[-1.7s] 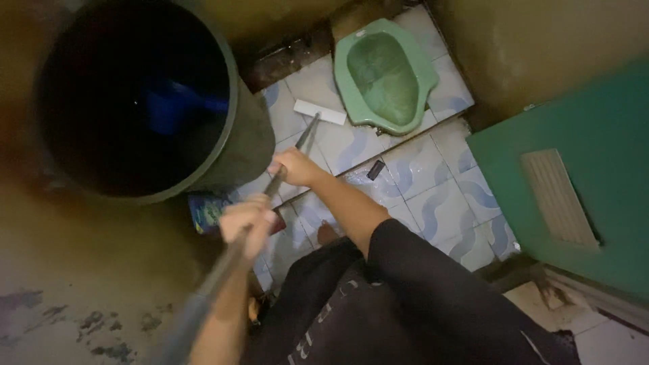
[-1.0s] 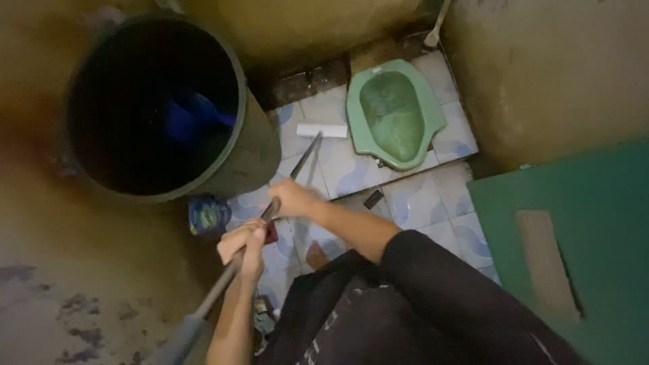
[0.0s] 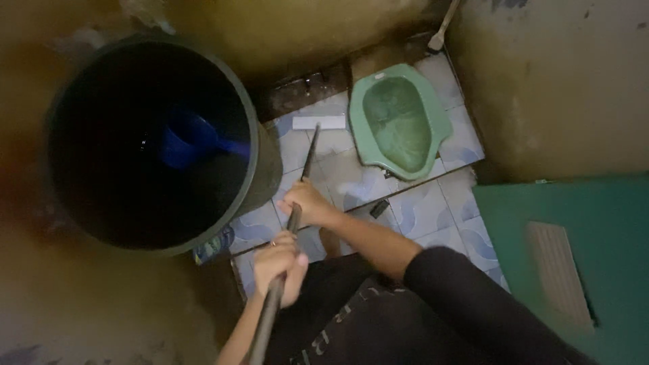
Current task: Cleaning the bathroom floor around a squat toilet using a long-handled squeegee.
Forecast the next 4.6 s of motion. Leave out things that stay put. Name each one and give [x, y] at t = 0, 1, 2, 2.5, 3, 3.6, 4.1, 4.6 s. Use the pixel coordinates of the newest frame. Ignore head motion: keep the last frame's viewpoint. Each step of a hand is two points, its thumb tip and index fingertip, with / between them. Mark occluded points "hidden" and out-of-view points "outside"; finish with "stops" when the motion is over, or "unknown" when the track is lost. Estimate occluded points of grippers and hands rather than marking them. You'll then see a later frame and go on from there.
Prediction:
long-handled squeegee with white head and grey grip: [293, 221] [295, 207] [336, 259] [372, 268] [416, 287] [398, 297] [373, 289] [359, 298]
left hand: [303, 254]/[289, 272] [300, 243]/[290, 256] [357, 309]/[326, 317] [431, 336]/[399, 340] outside outside outside/[364, 364] [371, 364]/[349, 364]
right hand: [279, 206]/[295, 207] [290, 197]/[298, 197] [329, 245]/[329, 241] [340, 251]/[348, 249] [374, 264]/[379, 263] [364, 269]/[371, 267] [363, 266]/[366, 264] [349, 270]/[356, 266]

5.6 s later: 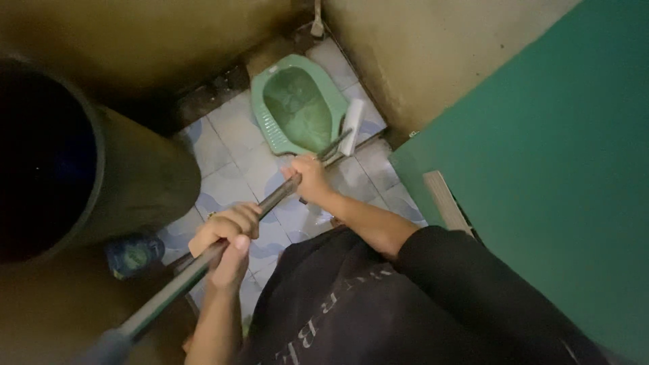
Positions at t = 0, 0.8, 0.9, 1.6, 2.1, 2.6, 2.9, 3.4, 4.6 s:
long-handled squeegee with white head and grey grip: [278, 195] [309, 80] [313, 71] [276, 63] [278, 27] outside outside outside outside
left hand: [247, 238]/[241, 242] [307, 43]/[304, 62] [309, 31]/[298, 57] [274, 52]/[259, 60] outside outside outside outside outside
right hand: [286, 173]/[298, 174] [317, 92]/[321, 81] [317, 89]/[320, 76] [274, 70]/[287, 66] [288, 49]/[288, 40] outside [277, 1]/[287, 11] outside [293, 17]/[295, 19]

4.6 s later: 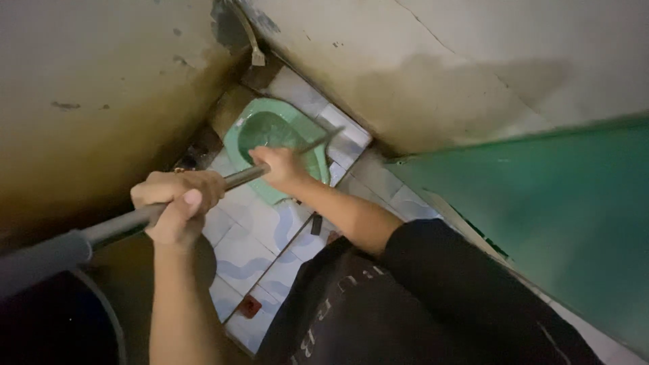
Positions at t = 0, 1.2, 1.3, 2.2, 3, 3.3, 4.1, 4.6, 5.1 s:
long-handled squeegee with white head and grey grip: [241, 178] [242, 174] [246, 181] [241, 179] [226, 160] [235, 194] [230, 174] [228, 179] [224, 195]
left hand: [192, 201]/[180, 217] [206, 203]/[189, 217] [202, 212]/[187, 227] [219, 215]/[214, 220] [209, 198]/[197, 207] [181, 220]/[176, 235] [214, 214]/[204, 226] [193, 219]/[184, 229] [178, 237]/[174, 250]
right hand: [253, 159]/[257, 160] [250, 161]/[253, 158] [259, 165]/[255, 159] [245, 158]/[252, 158] [228, 144]/[228, 142] [257, 175]/[258, 172] [231, 155]/[238, 157] [238, 161]/[242, 158] [244, 172]/[241, 171]

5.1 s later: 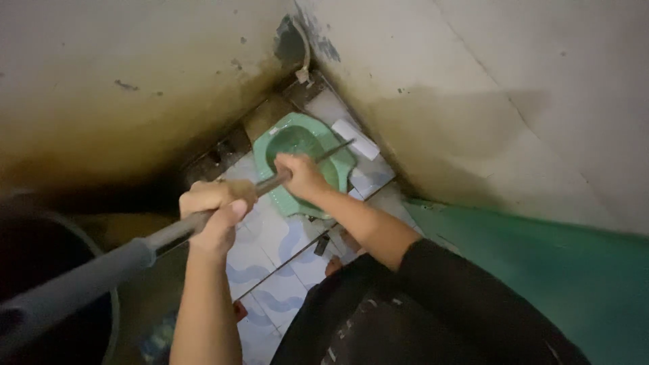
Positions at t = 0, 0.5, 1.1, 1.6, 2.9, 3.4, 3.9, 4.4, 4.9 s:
long-handled squeegee with white head and grey grip: [269, 185] [245, 181] [269, 183] [286, 218] [214, 308] [229, 307] [230, 315] [193, 362] outside
left hand: [239, 208]/[227, 222] [210, 203]/[204, 218] [257, 202]/[237, 215] [305, 236]/[285, 249] outside [217, 362]/outside outside outside outside
right hand: [282, 170]/[281, 168] [262, 169]/[263, 165] [274, 169]/[278, 163] [271, 194]/[287, 188] [221, 278]/[227, 272] [231, 278]/[237, 271] [237, 285]/[238, 280] [204, 334]/[203, 326] [196, 364]/[206, 357]

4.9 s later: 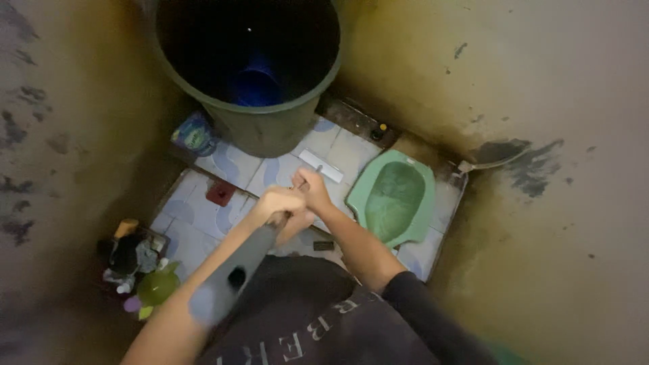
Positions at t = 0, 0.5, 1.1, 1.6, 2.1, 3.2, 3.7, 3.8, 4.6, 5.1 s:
long-handled squeegee with white head and grey grip: [298, 194] [267, 206] [272, 178] [255, 200] [256, 209] [278, 255] [294, 217] [292, 216] [200, 226] [215, 240]
left hand: [310, 217]/[289, 217] [263, 229]/[251, 234] [283, 198]/[266, 202] [254, 201]/[249, 206] [262, 218]/[250, 225] [285, 276]/[269, 287] [300, 235]/[291, 237] [293, 228]/[279, 237] [190, 243]/[186, 239] [181, 242]/[171, 255]
right hand: [294, 179]/[303, 186] [254, 201]/[270, 203] [267, 170]/[280, 171] [246, 195]/[254, 192] [248, 203]/[250, 199] [262, 239]/[270, 238] [289, 208]/[294, 206] [278, 214]/[291, 208] [201, 203]/[214, 209] [230, 235]/[235, 235]

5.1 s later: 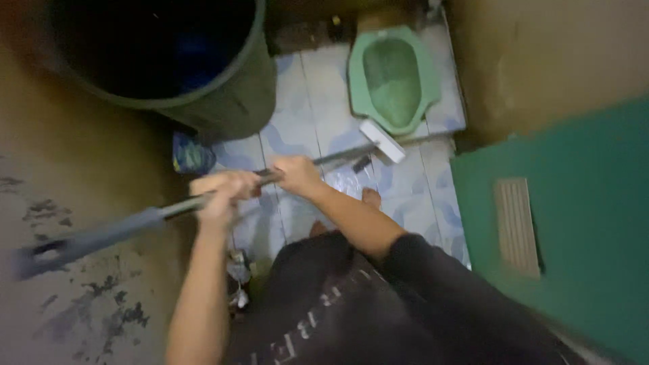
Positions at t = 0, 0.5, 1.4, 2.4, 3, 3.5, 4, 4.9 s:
long-handled squeegee with white head and grey grip: [264, 177] [306, 187] [352, 193] [411, 175] [404, 208] [355, 206] [262, 210] [183, 223]
left hand: [237, 181]/[237, 199] [318, 204]/[304, 215] [359, 206]/[345, 219] [454, 186]/[433, 202] [451, 226]/[430, 241] [354, 220]/[349, 236] [245, 218]/[248, 225] [167, 251]/[163, 261]
right hand: [273, 174]/[277, 172] [287, 179]/[297, 178] [335, 190]/[341, 184] [377, 166]/[381, 171] [373, 194]/[375, 192] [344, 195]/[350, 196] [268, 205]/[273, 199] [185, 224]/[201, 216]

